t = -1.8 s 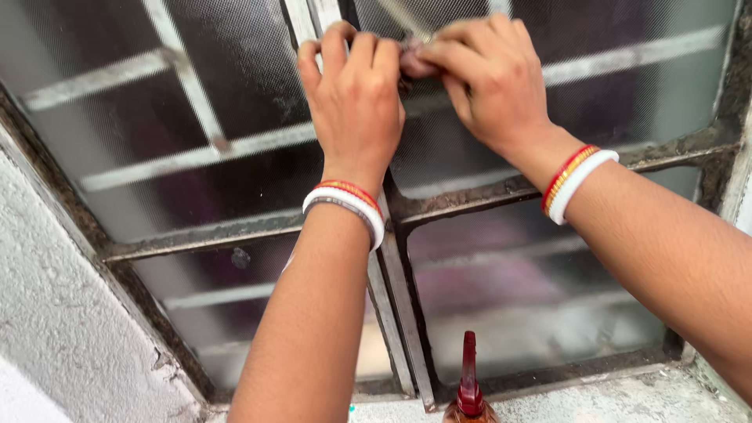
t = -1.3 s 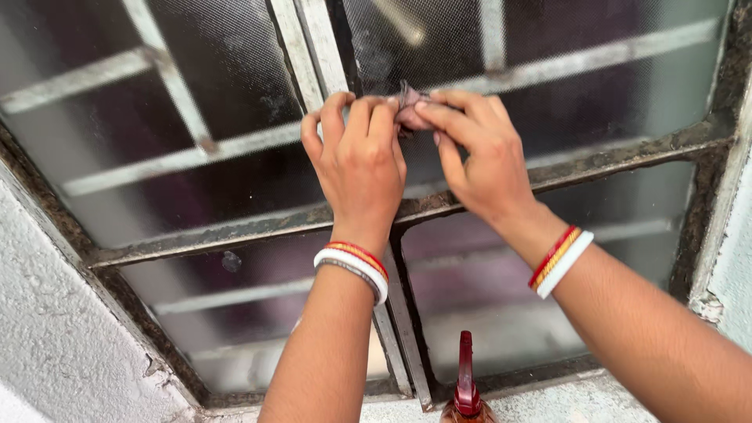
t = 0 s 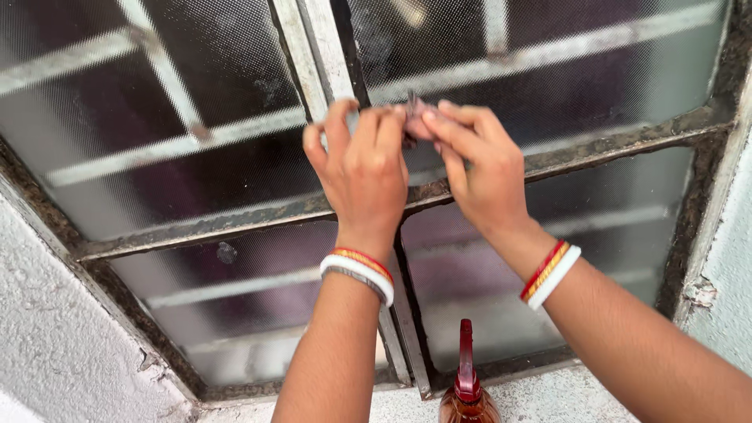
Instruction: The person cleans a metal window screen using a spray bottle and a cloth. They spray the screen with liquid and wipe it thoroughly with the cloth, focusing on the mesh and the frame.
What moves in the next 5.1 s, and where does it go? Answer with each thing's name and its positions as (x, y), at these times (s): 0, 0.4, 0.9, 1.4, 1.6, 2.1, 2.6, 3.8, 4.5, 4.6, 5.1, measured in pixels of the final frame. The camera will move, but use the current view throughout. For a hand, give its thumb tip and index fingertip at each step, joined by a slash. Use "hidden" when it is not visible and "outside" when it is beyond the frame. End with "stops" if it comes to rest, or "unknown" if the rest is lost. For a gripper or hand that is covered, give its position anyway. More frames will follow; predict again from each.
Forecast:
crumpled pink cloth: (415, 120) (417, 136) (430, 149) (445, 152) (453, 164) (465, 133) (460, 169) (478, 151) (478, 152) (480, 138) (486, 66)
left hand: (390, 125)/(395, 108) (396, 146)/(399, 127) (407, 156)/(413, 138) (430, 162)/(430, 146) (458, 192)/(453, 157) (470, 150)/(477, 122) (462, 187)/(470, 166) (465, 168)/(475, 135) (465, 169)/(474, 137) (465, 155)/(474, 121) (464, 81)/(476, 46)
right hand: (442, 139)/(429, 113) (449, 160)/(429, 135) (457, 162)/(442, 145) (473, 168)/(459, 149) (478, 193)/(467, 173) (493, 200)/(503, 156) (497, 197)/(490, 177) (495, 160)/(495, 138) (501, 159)/(496, 139) (500, 145)/(496, 125) (514, 76)/(503, 55)

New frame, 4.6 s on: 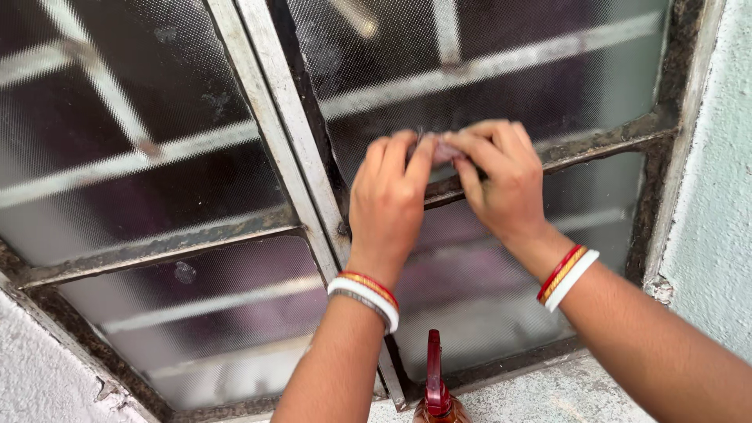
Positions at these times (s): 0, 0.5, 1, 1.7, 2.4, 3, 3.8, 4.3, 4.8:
crumpled pink cloth: (436, 149) (437, 77) (460, 157) (479, 126) (504, 70) (526, 146) (560, 119) (575, 69) (588, 100)
left hand: (421, 167)/(428, 133) (416, 93)/(426, 58) (444, 177)/(452, 147) (460, 146)/(470, 114) (486, 86)/(490, 58) (509, 162)/(518, 133) (541, 137)/(553, 106) (554, 86)/(566, 54) (568, 119)/(582, 86)
right hand: (458, 155)/(451, 136) (467, 86)/(454, 66) (479, 164)/(472, 148) (499, 134)/(493, 119) (525, 80)/(516, 67) (541, 152)/(537, 135) (573, 126)/(572, 115) (591, 81)/(584, 63) (600, 112)/(598, 97)

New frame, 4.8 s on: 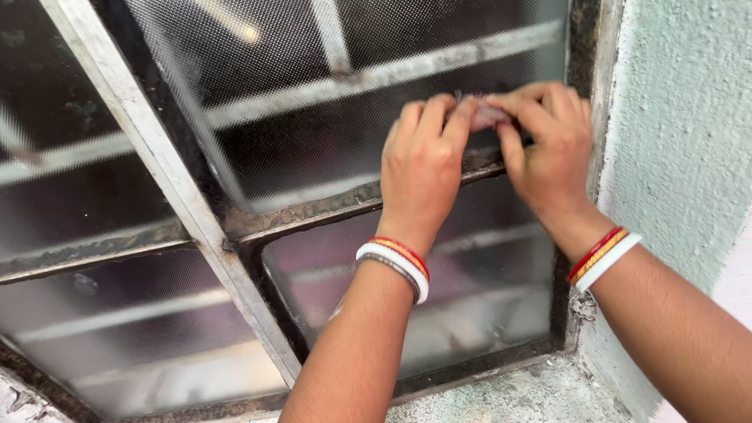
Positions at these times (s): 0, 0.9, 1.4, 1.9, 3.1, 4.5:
crumpled pink cloth: (483, 113) (508, 76) (514, 131) (542, 57) (555, 60) (526, 127)
left hand: (459, 133)/(469, 99) (487, 91)/(495, 58) (498, 147)/(505, 119) (523, 72)/(527, 45) (530, 73)/(535, 45) (503, 140)/(504, 128)
right hand: (503, 124)/(496, 109) (532, 92)/(520, 70) (531, 142)/(526, 130) (563, 65)/(551, 51) (572, 69)/(562, 53) (537, 133)/(534, 119)

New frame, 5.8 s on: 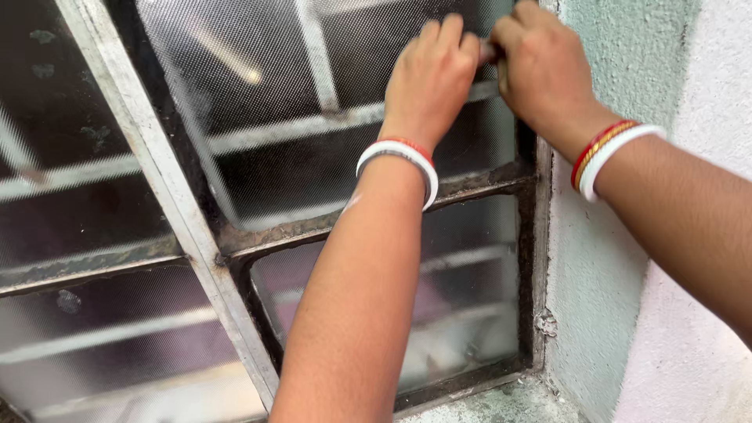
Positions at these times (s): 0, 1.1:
crumpled pink cloth: (485, 52) (501, 52)
left hand: (479, 53)/(462, 54) (477, 54)/(477, 50)
right hand: (506, 53)/(501, 50) (519, 61)/(516, 54)

